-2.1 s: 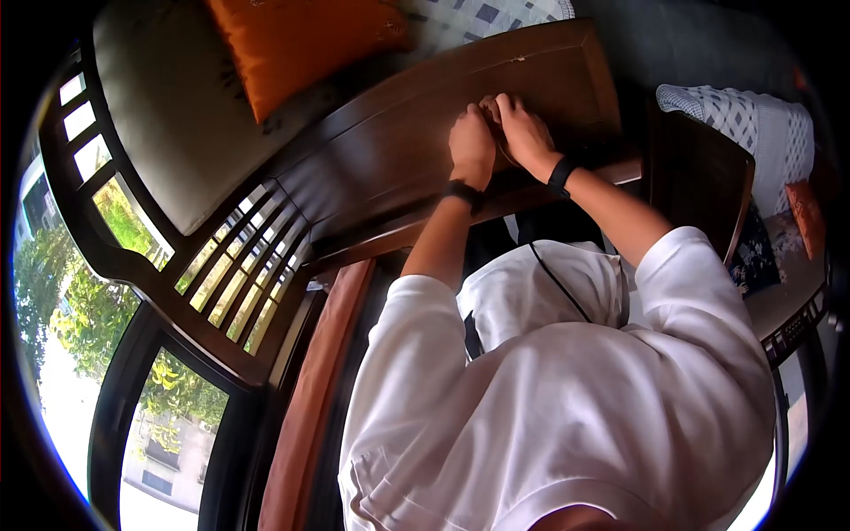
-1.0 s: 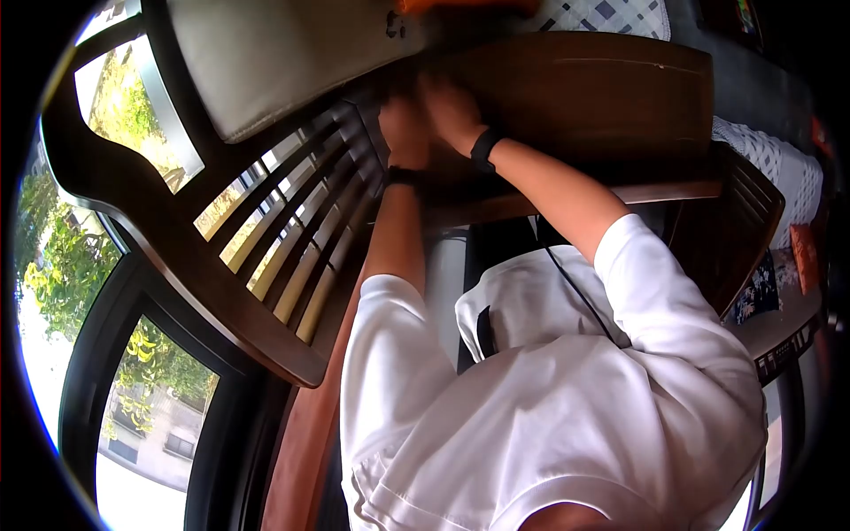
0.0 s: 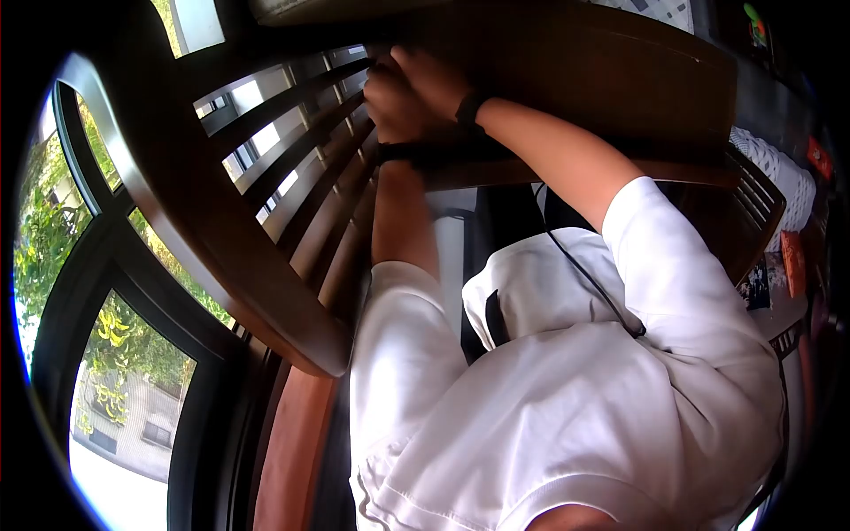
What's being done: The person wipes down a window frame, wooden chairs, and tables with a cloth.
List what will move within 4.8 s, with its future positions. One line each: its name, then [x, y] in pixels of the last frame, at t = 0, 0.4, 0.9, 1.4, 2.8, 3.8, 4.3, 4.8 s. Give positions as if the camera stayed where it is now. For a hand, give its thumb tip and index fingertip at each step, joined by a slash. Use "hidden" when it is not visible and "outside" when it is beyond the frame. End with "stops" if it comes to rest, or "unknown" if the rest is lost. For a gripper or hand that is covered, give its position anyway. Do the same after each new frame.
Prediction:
brown cleaning cloth: [385, 64] [436, 153] [594, 165] [680, 181] [655, 181] [627, 171] [611, 166] [563, 153]
left hand: [409, 64]/[399, 72] [448, 161]/[436, 157] [599, 175]/[581, 165] [671, 186]/[671, 179] [655, 182]/[651, 171] [621, 166]/[622, 161] [604, 161]/[609, 159] [559, 147]/[554, 144]
right hand: [392, 59]/[393, 67] [459, 165]/[448, 143] [607, 183]/[602, 155] [677, 186]/[689, 171] [657, 182]/[666, 174] [617, 184]/[638, 171] [602, 161]/[622, 171] [566, 154]/[573, 156]

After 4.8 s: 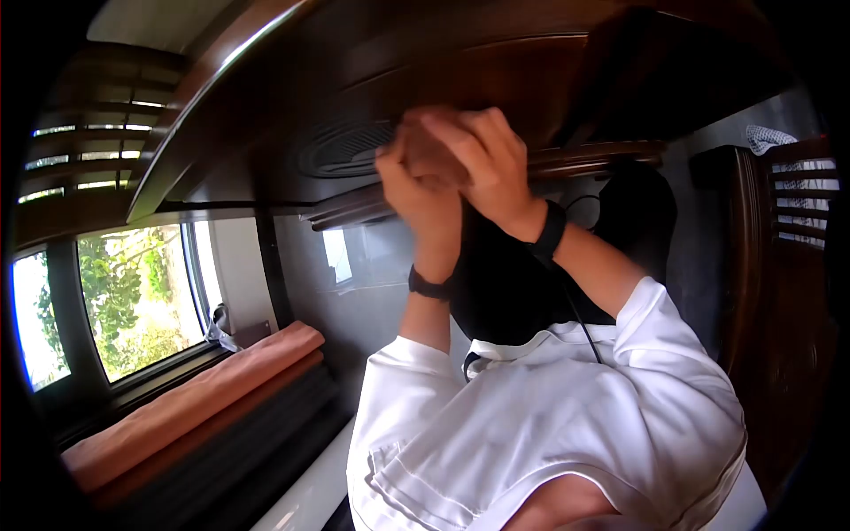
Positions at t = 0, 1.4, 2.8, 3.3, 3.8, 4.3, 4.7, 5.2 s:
brown cleaning cloth: [432, 147] [584, 117] [452, 152] [243, 212] [241, 223] [188, 225] [239, 180] [218, 192]
left hand: [432, 147]/[403, 129] [570, 127]/[582, 94] [465, 169]/[439, 146] [247, 215]/[242, 205] [242, 223]/[247, 210] [187, 227]/[193, 216] [235, 185]/[219, 182] [227, 192]/[216, 187]
right hand: [444, 152]/[426, 118] [576, 129]/[598, 88] [443, 156]/[459, 140] [256, 215]/[238, 197] [255, 227]/[246, 209] [202, 227]/[194, 208] [241, 196]/[257, 159] [226, 202]/[244, 184]

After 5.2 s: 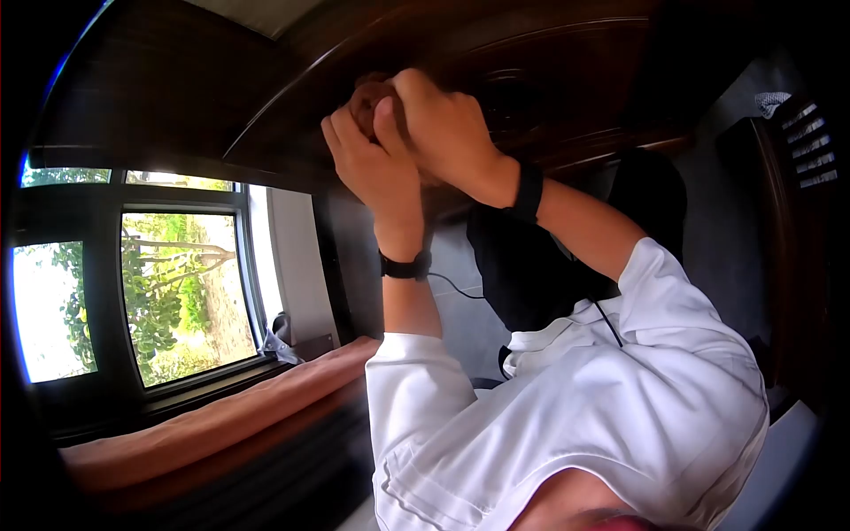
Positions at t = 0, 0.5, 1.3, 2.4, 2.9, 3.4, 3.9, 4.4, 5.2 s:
brown cleaning cloth: [372, 102] [543, 93] [581, 141] [520, 163] [447, 188] [435, 206] [459, 196] [437, 205] [434, 187]
left hand: [389, 98]/[365, 101] [566, 99]/[533, 89] [588, 139]/[571, 150] [516, 152]/[509, 161] [439, 177]/[440, 183] [427, 198]/[429, 206] [454, 183]/[453, 186] [426, 193]/[434, 199] [426, 173]/[422, 173]
right hand: [380, 113]/[405, 97] [533, 106]/[555, 92] [584, 143]/[586, 142] [521, 166]/[521, 151] [456, 190]/[452, 179] [439, 211]/[439, 200] [464, 194]/[463, 189] [442, 208]/[437, 198] [445, 198]/[433, 164]

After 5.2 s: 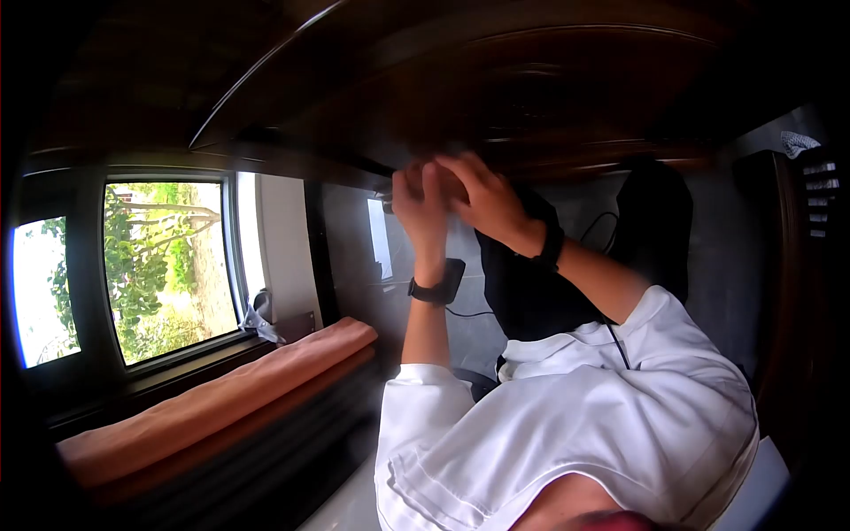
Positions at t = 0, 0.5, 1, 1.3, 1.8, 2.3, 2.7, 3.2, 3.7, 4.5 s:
brown cleaning cloth: [436, 183] [574, 97] outside hidden hidden hidden hidden hidden hidden hidden
left hand: [428, 166]/[423, 165] [594, 109]/[565, 76] [620, 19]/outside unknown
right hand: [446, 197]/[437, 159] [567, 118]/[591, 84] [605, 23]/outside unknown

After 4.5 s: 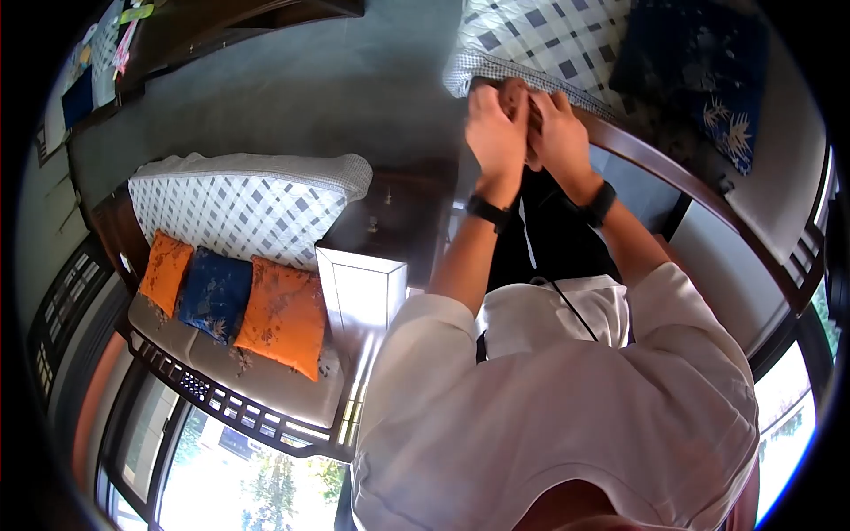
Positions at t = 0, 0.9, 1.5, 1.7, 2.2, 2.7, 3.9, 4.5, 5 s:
brown cleaning cloth: [517, 104] [424, 65] [232, 15] outside outside outside outside outside outside
left hand: [524, 93]/[500, 98] [427, 61]/[408, 68] [229, 15]/[228, 21] [226, 5]/[225, 7] outside [210, 3]/outside outside outside outside
right hand: [530, 123]/[529, 96] [435, 80]/[430, 50] [226, 22]/[242, 5] [223, 4]/outside outside outside outside outside outside

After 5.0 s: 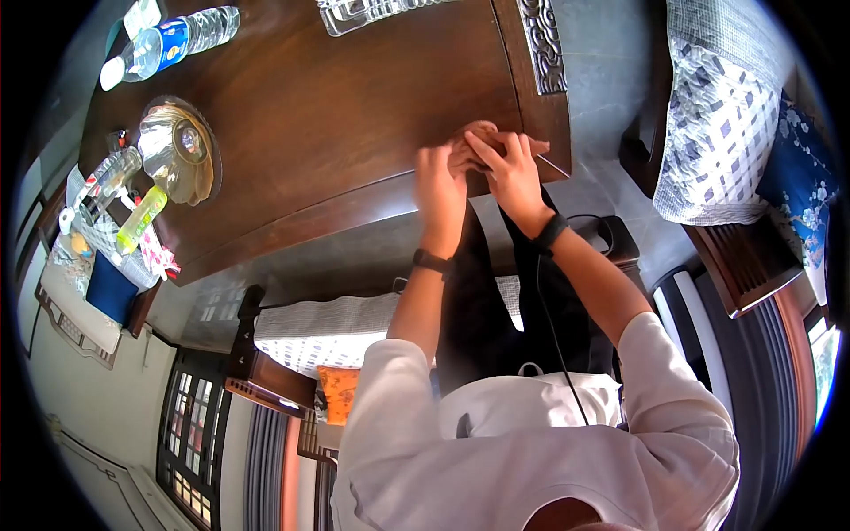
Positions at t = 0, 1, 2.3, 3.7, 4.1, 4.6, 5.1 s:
brown cleaning cloth: [479, 146] [416, 202] [366, 210] [339, 194] [327, 179] [399, 160] [331, 226]
left hand: [458, 168]/[452, 145] [402, 219]/[394, 203] [357, 224]/[346, 211] [325, 211]/[318, 195] [312, 191]/[306, 176] [383, 174]/[374, 159] [324, 239]/[314, 227]
right hand: [495, 167]/[471, 133] [428, 219]/[403, 196] [377, 227]/[360, 202] [352, 210]/[330, 186] [341, 193]/[316, 167] [413, 177]/[397, 146] [345, 240]/[322, 218]

